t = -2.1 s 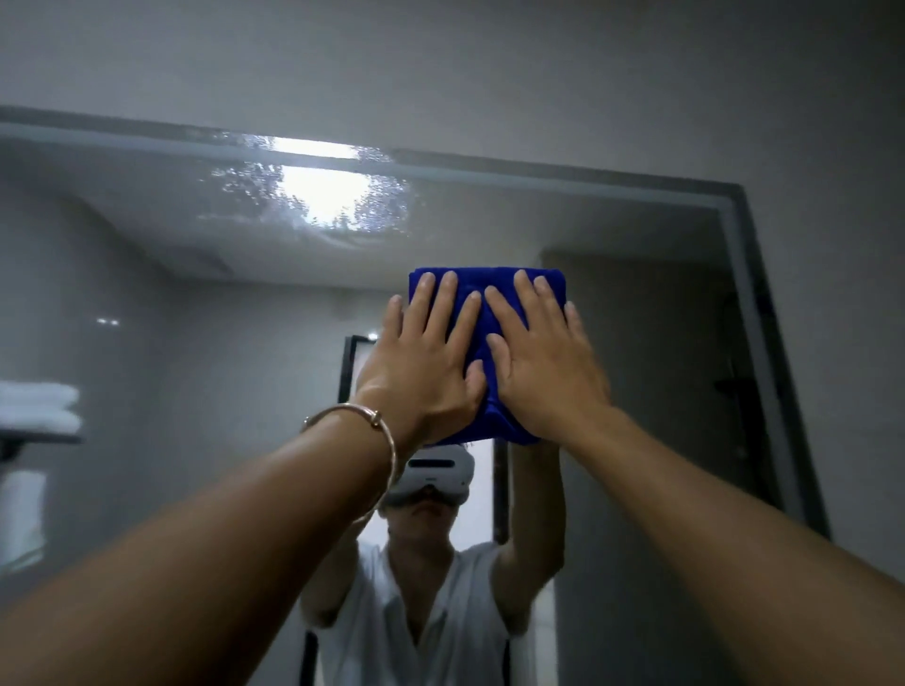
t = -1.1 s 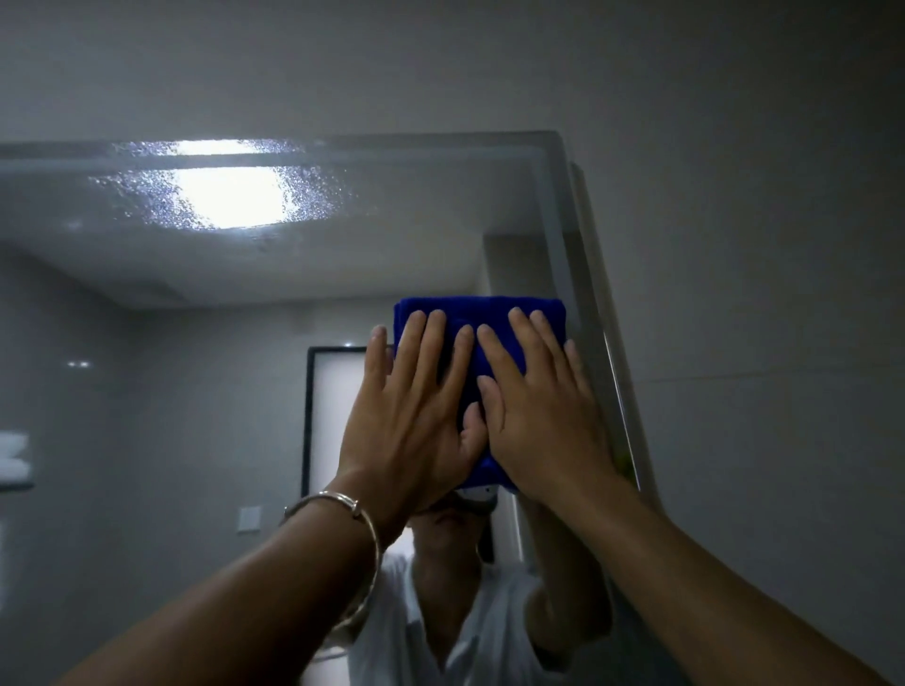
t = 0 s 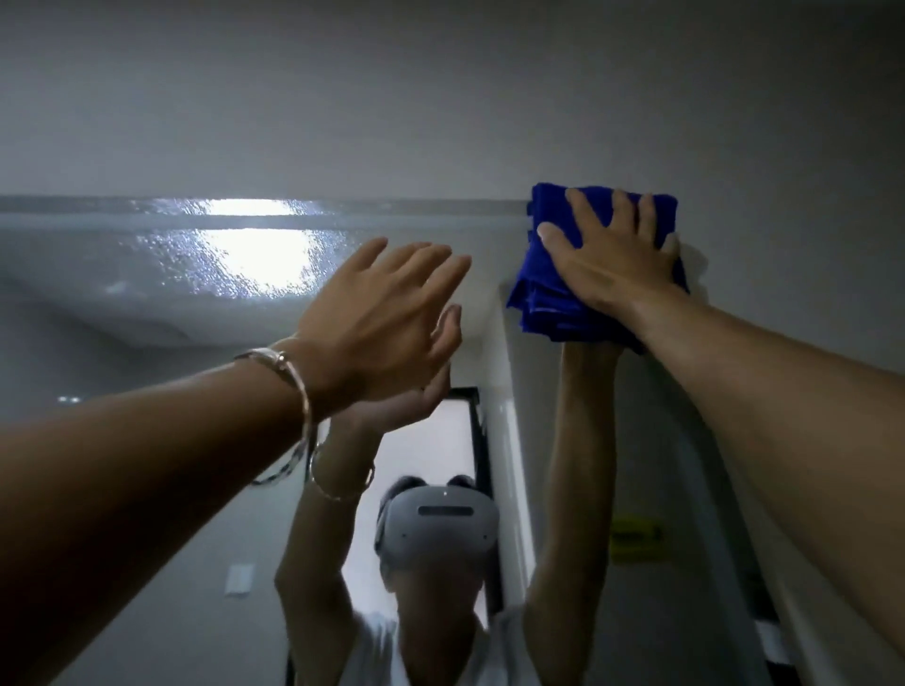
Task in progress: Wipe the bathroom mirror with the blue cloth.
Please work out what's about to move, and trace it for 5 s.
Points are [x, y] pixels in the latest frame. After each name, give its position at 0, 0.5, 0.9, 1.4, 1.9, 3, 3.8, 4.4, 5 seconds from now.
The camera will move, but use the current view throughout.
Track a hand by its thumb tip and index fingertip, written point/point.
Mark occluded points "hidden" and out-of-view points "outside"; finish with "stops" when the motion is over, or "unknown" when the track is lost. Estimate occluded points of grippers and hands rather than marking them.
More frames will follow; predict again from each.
blue cloth: [600, 265] [591, 264] [517, 255] [359, 266] [185, 261] outside outside outside outside
left hand: [460, 303]/[449, 251] [404, 243]/[390, 184] [230, 267]/[232, 206] [98, 277]/[122, 210] outside outside outside outside outside
right hand: [551, 228]/[580, 190] [526, 223]/[560, 188] [445, 211]/[486, 182] [268, 231]/[309, 189] [78, 228]/[135, 186] outside outside outside outside

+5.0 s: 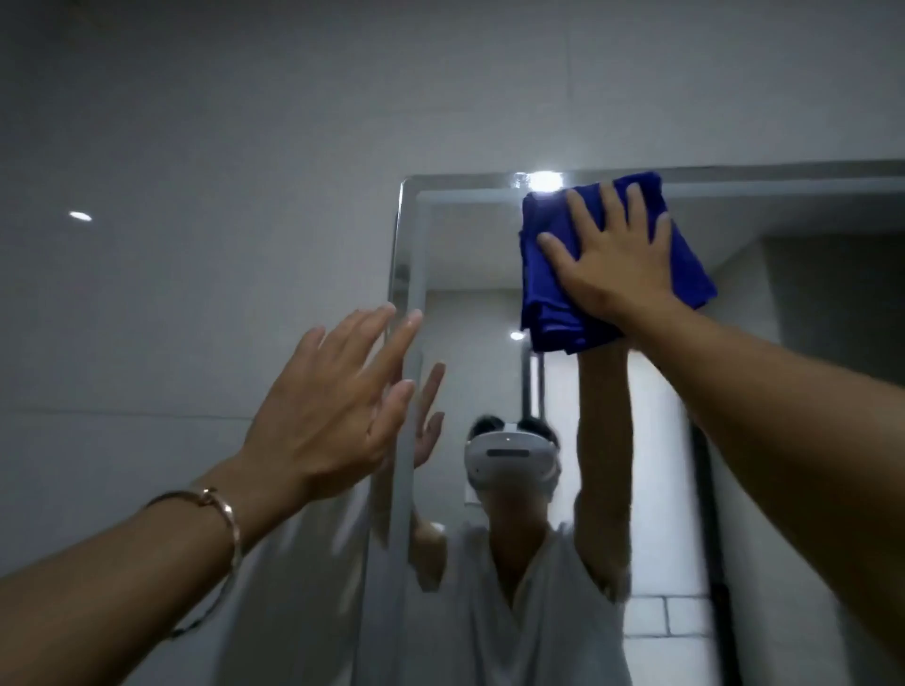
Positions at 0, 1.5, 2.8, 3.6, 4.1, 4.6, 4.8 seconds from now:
blue cloth: [608, 263] [873, 449] outside outside outside outside outside
left hand: [408, 375]/[401, 311] [767, 589]/[686, 483] outside outside outside outside outside
right hand: [544, 234]/[571, 188] [784, 445]/[804, 366] outside outside outside outside outside

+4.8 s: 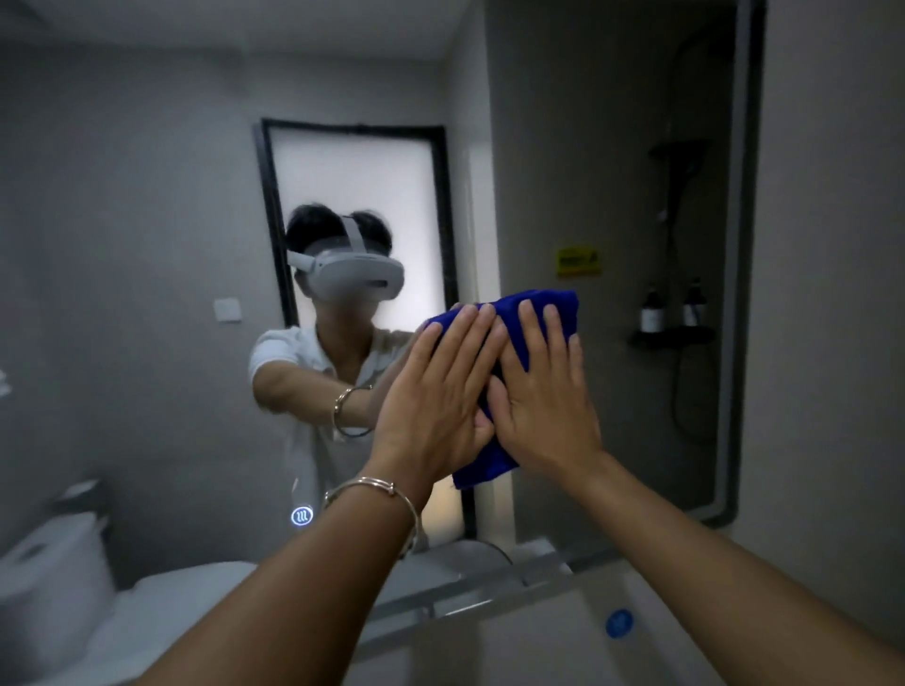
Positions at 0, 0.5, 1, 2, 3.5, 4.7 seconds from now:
blue cloth: [502, 385] [274, 350] [225, 396] [521, 346] [592, 356] [702, 299]
left hand: [487, 391]/[494, 313] [212, 365]/[210, 273] [172, 422]/[142, 335] [499, 355]/[480, 282] [585, 333]/[559, 269] [650, 332]/[630, 272]
right hand: [494, 375]/[508, 311] [225, 344]/[238, 264] [198, 396]/[172, 324] [494, 344]/[489, 281] [538, 379]/[548, 300] [663, 298]/[695, 241]

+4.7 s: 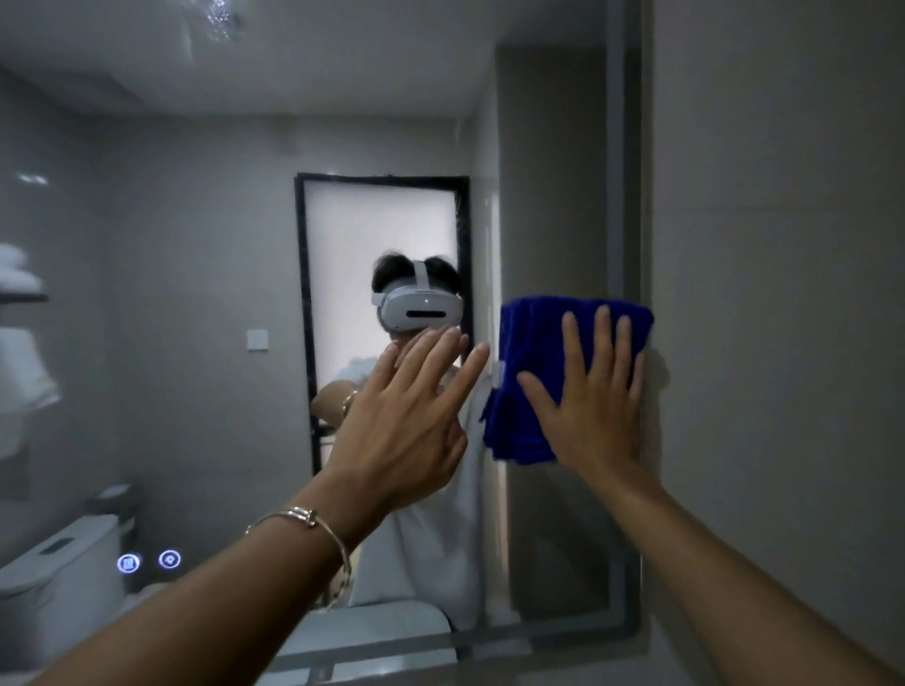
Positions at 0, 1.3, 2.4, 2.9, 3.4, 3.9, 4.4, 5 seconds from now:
blue cloth: [570, 379] [581, 603] [376, 625] [79, 664] outside outside outside hidden
left hand: [468, 416]/[471, 349] [480, 646]/[480, 573] outside/[334, 637] outside outside outside unknown
right hand: [523, 376]/[571, 316] [531, 605]/[570, 534] outside/[302, 620] outside outside outside outside unknown

